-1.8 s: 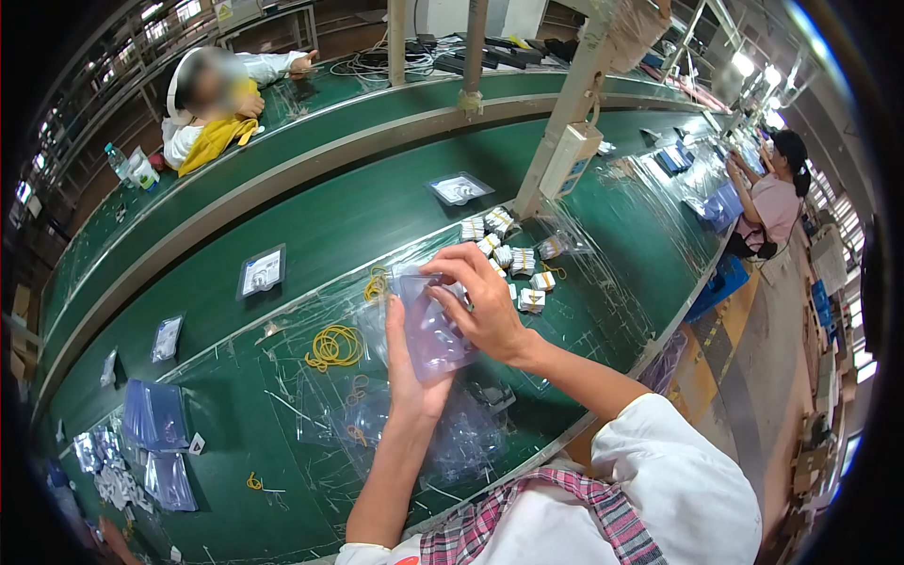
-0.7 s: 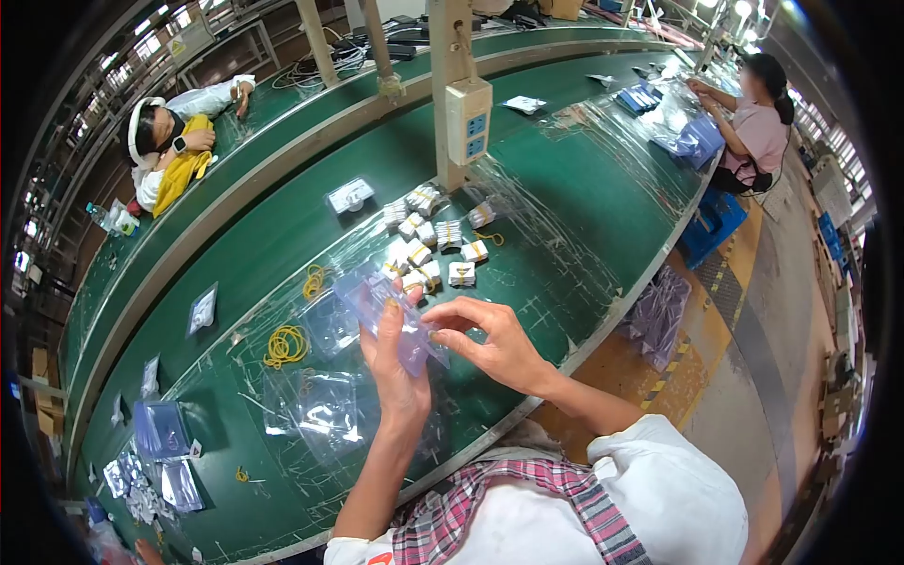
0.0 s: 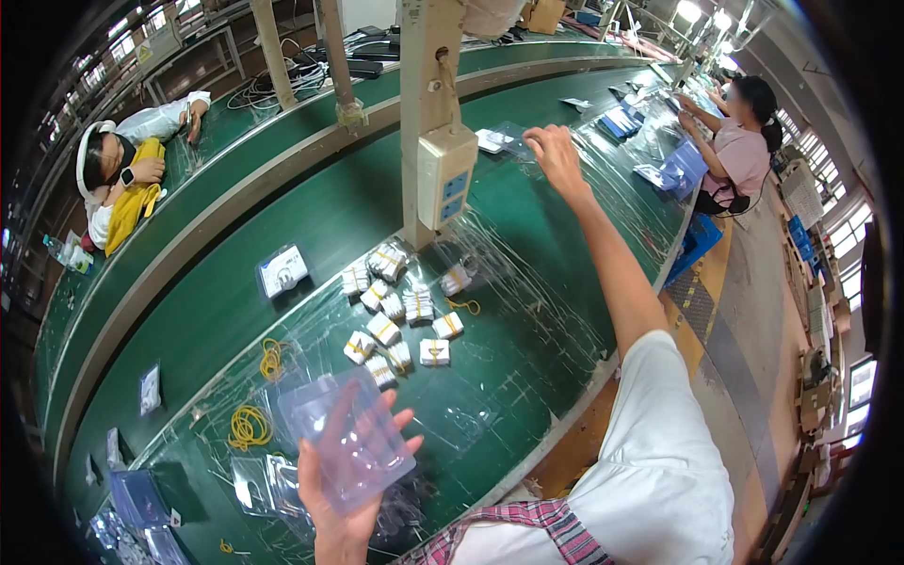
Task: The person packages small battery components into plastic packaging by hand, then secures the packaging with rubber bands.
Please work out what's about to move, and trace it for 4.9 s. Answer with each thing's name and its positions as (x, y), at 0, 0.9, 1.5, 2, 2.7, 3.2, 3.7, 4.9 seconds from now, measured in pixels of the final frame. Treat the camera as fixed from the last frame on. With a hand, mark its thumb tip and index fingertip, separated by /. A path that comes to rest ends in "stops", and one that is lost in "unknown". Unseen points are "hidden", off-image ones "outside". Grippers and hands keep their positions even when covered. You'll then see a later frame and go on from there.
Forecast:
stack of clear plastic blister lids: (346, 438) (312, 464) (330, 521) (333, 526) (224, 448) (173, 434) stops
clear plastic blister lid: (520, 147) (252, 292) stops
clear plastic blister lid: (455, 414) (455, 414) (455, 414) (446, 410) (310, 359) (260, 380) (266, 375) (293, 351)
left hand: (295, 436)/(352, 388) (246, 481)/(300, 417) (276, 543)/(320, 469) (290, 536)/(338, 476) (165, 465)/(239, 375) (128, 451)/(187, 375) (129, 450)/(187, 378) (117, 446)/(161, 376)
right hand: (529, 143)/(528, 137) (503, 241)/(497, 210) (513, 333)/(508, 316) (471, 433)/(471, 418) (292, 354)/(284, 309) (230, 328)/(227, 330) (237, 333)/(232, 339) (273, 329)/(263, 300)

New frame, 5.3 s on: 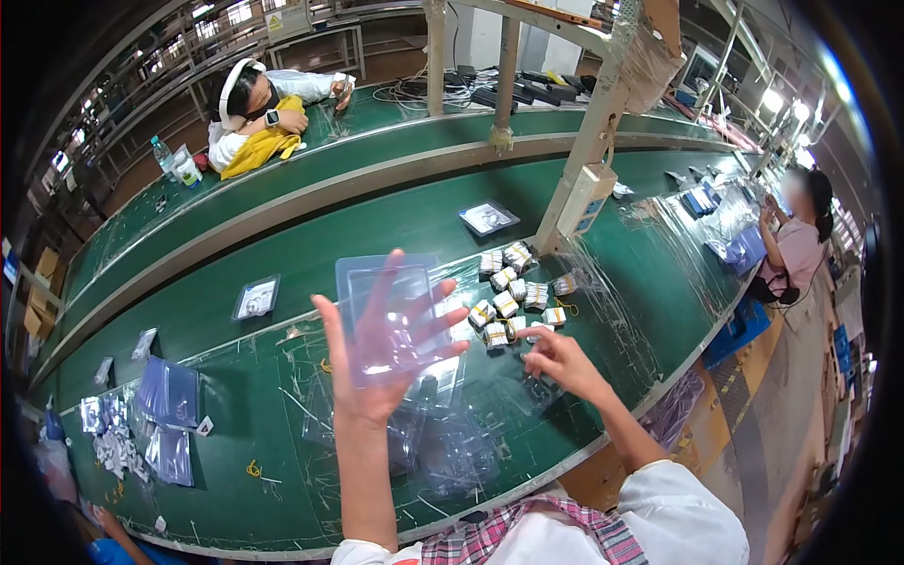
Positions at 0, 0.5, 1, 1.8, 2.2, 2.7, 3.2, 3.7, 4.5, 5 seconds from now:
stack of clear plastic blister lids: (394, 316) (466, 342) (449, 347) (423, 335) (428, 334) (456, 331) (455, 331) (475, 375) (402, 405) (278, 457)
clear plastic blister lid: (530, 381) hidden hidden (520, 399) (520, 399) (520, 399) (520, 399) hidden hidden hidden
clear plastic blister lid: hidden hidden hidden hidden (491, 312) (583, 203) (526, 198) stops
clear plastic blister lid: hidden hidden hidden hidden hidden hidden hidden hidden (403, 385) (368, 431)
left hand: (310, 297)/(397, 257) (413, 309)/(471, 303) (405, 312)/(459, 298) (407, 314)/(424, 299) (417, 315)/(427, 299) (411, 308)/(448, 297) (392, 307)/(457, 294) (431, 352)/(485, 337) (358, 386)/(404, 362) (233, 462)/(258, 422)
right hand: (525, 358)/(521, 337) (477, 319)/(473, 282) (459, 320)/(461, 296) (448, 347)/(447, 326) (550, 325)/(540, 311) (598, 199)/(598, 198) (590, 193)/(585, 188) (505, 345)/(494, 308) (398, 364)/(401, 355) (373, 409)/(366, 399)

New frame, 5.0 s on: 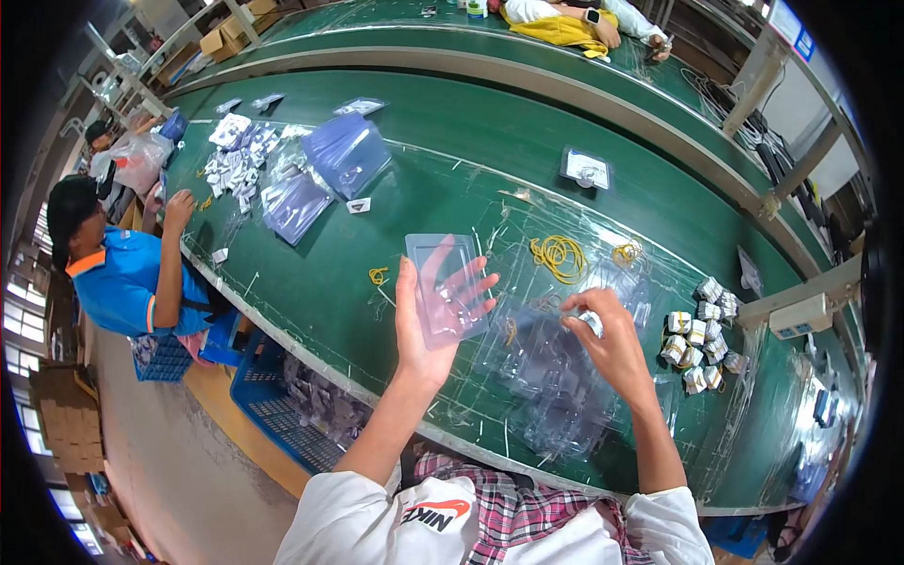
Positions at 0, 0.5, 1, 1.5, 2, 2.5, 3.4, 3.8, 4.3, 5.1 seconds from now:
stack of clear plastic blister lids: (448, 290) (504, 357) (471, 345) (453, 266) (479, 288) (453, 274) (475, 293) (457, 220) (451, 229) (451, 229)
clear plastic blister lid: hidden hidden hidden hidden (492, 289) (525, 342) hidden hidden hidden hidden
clear plastic blister lid: hidden hidden hidden hidden hidden hidden (515, 294) (548, 345) (560, 319) (544, 341)
left hand: (400, 258)/(453, 242) (461, 314)/(526, 312) (419, 306)/(488, 302) (422, 228)/(470, 226) (443, 241)/(514, 256) (410, 237)/(467, 234) (445, 241)/(515, 249) (478, 232)/(456, 195) (518, 233)/(516, 202) (365, 276)/(364, 266)
right hand: (570, 322)/(575, 308) (524, 347)/(519, 304) (558, 309)/(560, 299) (553, 321)/(552, 301) (518, 288)/(516, 248) (542, 309)/(534, 295) (536, 269)/(540, 256) (570, 284)/(564, 285) (585, 272)/(580, 270) (584, 306)/(576, 294)

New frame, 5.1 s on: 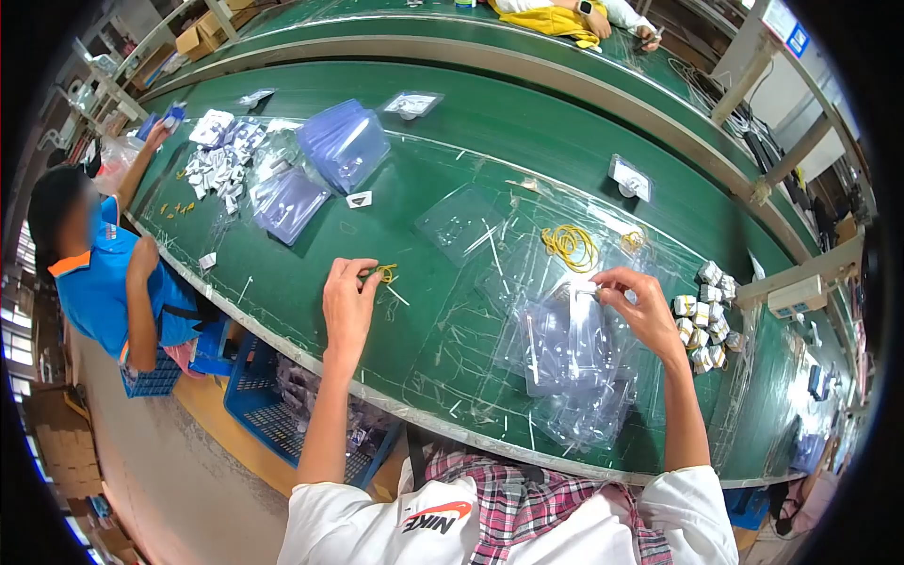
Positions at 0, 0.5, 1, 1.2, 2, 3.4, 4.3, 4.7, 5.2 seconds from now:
stack of clear plastic blister lids: (460, 223) (460, 223) (460, 223) (460, 223) (460, 223) (460, 223) (460, 223) (469, 214) (588, 161)
small twisted yellow rubber band: (386, 273) (422, 277) (503, 310) (498, 299) (591, 245) hidden hidden hidden hidden
clear plastic blister lid: hidden hidden hidden hidden hidden (708, 260) (682, 207) (684, 202) (744, 195)
left hand: (375, 274)/(372, 264) (409, 270)/(410, 270) (491, 303)/(492, 303) (471, 284)/(471, 284) (559, 224)/(568, 221) (597, 182)/(603, 174) (501, 266)/(475, 204) (470, 238)/(450, 187) (586, 196)/(568, 156)
right hand: (604, 295)/(595, 283) (565, 280)/(565, 245) (518, 318)/(512, 306) (527, 306)/(523, 306) (605, 254)/(606, 251) (704, 248)/(712, 243) (682, 214)/(692, 209) (687, 215)/(694, 205) (627, 224)/(604, 202)

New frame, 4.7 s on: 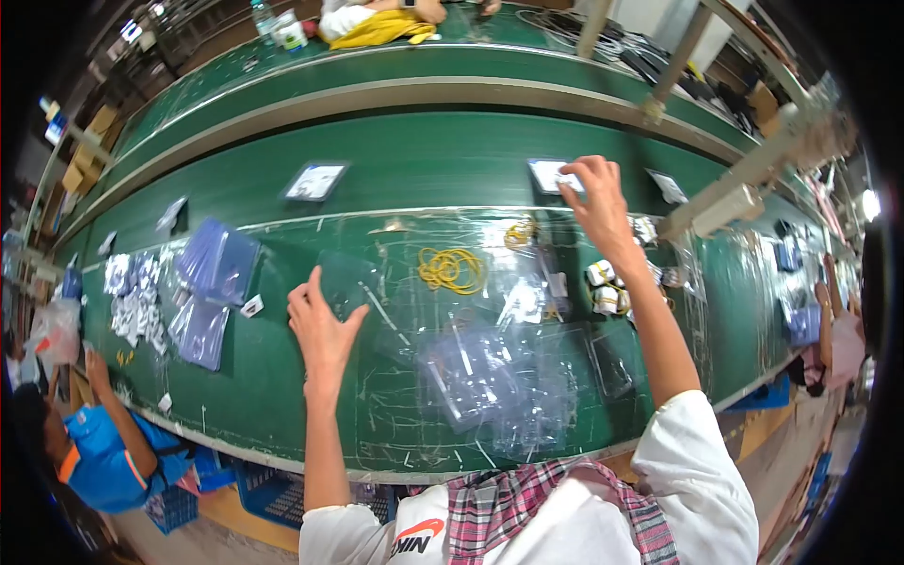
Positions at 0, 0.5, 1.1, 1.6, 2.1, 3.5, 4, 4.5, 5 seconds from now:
stack of clear plastic blister lids: (346, 282) (419, 197) (641, 171) hidden hidden hidden hidden hidden hidden
blue carded blister package: (667, 186) (667, 186) (667, 186) (630, 175) (593, 174) (433, 215) (437, 214) (475, 223) (491, 228)
small white battery packet: (558, 285) (558, 285) (558, 285) (558, 285) (558, 285) (564, 299) (578, 301) (579, 237) (533, 201)
clear plastic blister lid: (554, 177) (284, 191) stops
left hand: (354, 306)/(314, 269) (418, 247)/(391, 208) (441, 224)/(437, 201) (418, 221)/(416, 199) (475, 228)/(481, 211) (392, 222)/(402, 206) (397, 222)/(407, 207) (443, 227)/(451, 212) (468, 237)/(471, 219)
right hand: (564, 187)/(568, 173) (473, 256)/(446, 238) (657, 174)/(660, 177) (616, 182)/(639, 184) (607, 185)/(592, 175) (563, 300)/(553, 280) (580, 312)/(576, 300) (587, 235)/(576, 221) (543, 203)/(542, 200)

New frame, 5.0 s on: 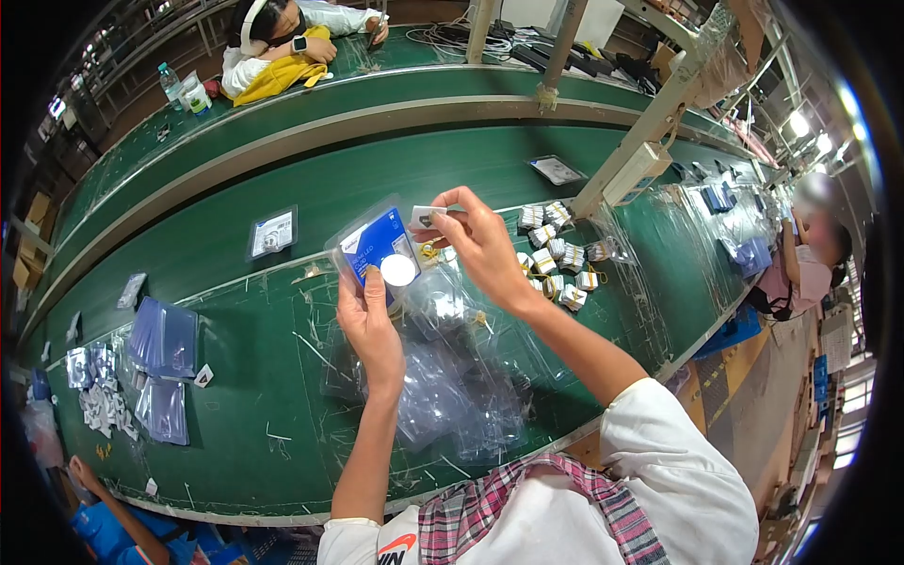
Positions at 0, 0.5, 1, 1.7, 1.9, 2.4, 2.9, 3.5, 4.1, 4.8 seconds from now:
blue carded blister package: (379, 256) (389, 253) (405, 260) (422, 268) (422, 270) (413, 278) (485, 247) (431, 285) (488, 389) (480, 358)
small white battery packet: (427, 218) (438, 205) (441, 227) (417, 257) (416, 261) (408, 266) (488, 234) (432, 270) (481, 390) (471, 358)
yellow rubber band: hidden hidden hidden hidden hidden hidden hidden (380, 277) (407, 349) (462, 379)
left hand: (368, 268)/(370, 250) (363, 266)/(370, 242) (380, 268)/(389, 245) (388, 271)/(400, 246) (392, 272)/(405, 248) (391, 271)/(402, 253) (347, 270)/(340, 269) (368, 275)/(353, 270) (362, 321)/(363, 340) (462, 446)/(467, 399)
right hand: (434, 217)/(434, 215) (450, 203)/(439, 208) (452, 223)/(448, 219) (423, 263)/(429, 246) (421, 268)/(429, 251) (487, 214)/(456, 193) (510, 234)/(496, 228) (452, 259)/(420, 252) (475, 376)/(457, 380) (471, 335)/(454, 339)

